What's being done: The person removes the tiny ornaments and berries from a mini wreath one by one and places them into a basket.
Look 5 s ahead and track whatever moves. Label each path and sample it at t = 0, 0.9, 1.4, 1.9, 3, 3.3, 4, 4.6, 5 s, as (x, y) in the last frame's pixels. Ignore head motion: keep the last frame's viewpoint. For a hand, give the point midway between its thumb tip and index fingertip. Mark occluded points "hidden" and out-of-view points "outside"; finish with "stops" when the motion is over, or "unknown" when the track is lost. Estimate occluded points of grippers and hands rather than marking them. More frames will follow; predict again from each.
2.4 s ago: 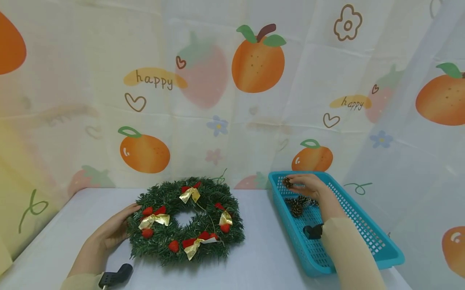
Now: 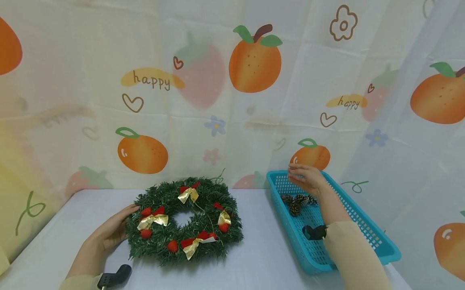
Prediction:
right hand: (286, 166) (266, 166) (252, 180) (243, 190) (227, 204) (224, 209) (221, 217) (219, 223) (218, 226)

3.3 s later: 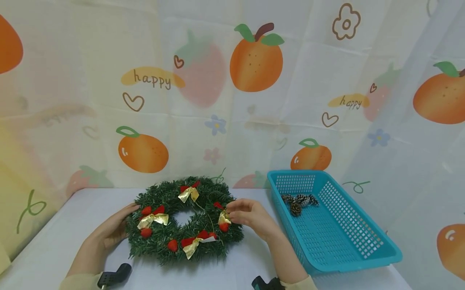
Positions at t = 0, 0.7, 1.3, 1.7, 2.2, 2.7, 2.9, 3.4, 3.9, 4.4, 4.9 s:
small red berry ornament: (224, 227) (224, 227) (224, 227) (223, 228) (224, 227) (225, 223) (225, 223) (227, 219) (233, 213) (240, 206) (250, 201)
right hand: (224, 209) (222, 217) (220, 223) (218, 226) (219, 224) (220, 221) (220, 219) (223, 215) (228, 210) (236, 204) (245, 198)

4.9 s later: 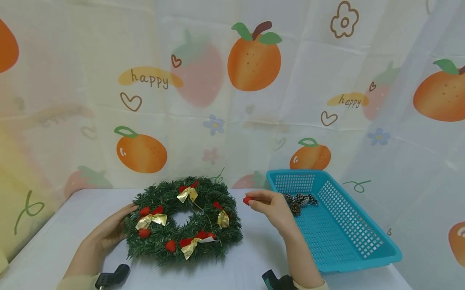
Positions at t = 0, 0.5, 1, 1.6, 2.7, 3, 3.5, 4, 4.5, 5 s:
small red berry ornament: (247, 201) (262, 193) (278, 190) (288, 191) (317, 203) stops
right hand: (243, 198) (258, 191) (274, 187) (284, 187) (304, 193) (304, 194) (302, 192) (294, 190) (285, 187) (266, 189)

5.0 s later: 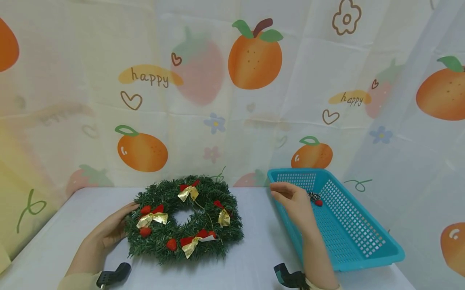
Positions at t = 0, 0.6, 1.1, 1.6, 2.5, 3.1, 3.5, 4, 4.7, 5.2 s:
right hand: (267, 188) (245, 196) (228, 206) (218, 214) (209, 227) (207, 233) (206, 234) (206, 234) (208, 231) (209, 228)

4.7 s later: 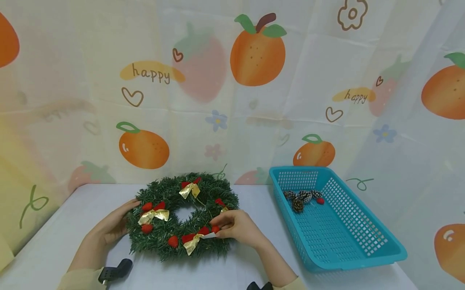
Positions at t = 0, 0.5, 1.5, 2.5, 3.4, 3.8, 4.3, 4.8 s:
small red berry ornament: (216, 229) (216, 227) (223, 218) (245, 201) (269, 190) (280, 187) (294, 186) (301, 187)
right hand: (209, 229) (211, 225) (217, 216) (239, 200) (263, 188) (274, 186) (287, 183) (294, 184)

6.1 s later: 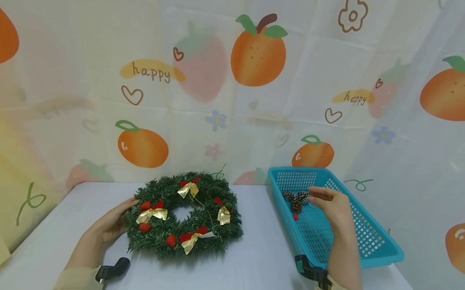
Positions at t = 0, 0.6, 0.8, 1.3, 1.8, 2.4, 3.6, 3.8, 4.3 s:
right hand: (305, 193) (305, 191) (304, 190) (300, 188) (293, 184) (275, 184) (225, 198) (214, 199) (186, 204)

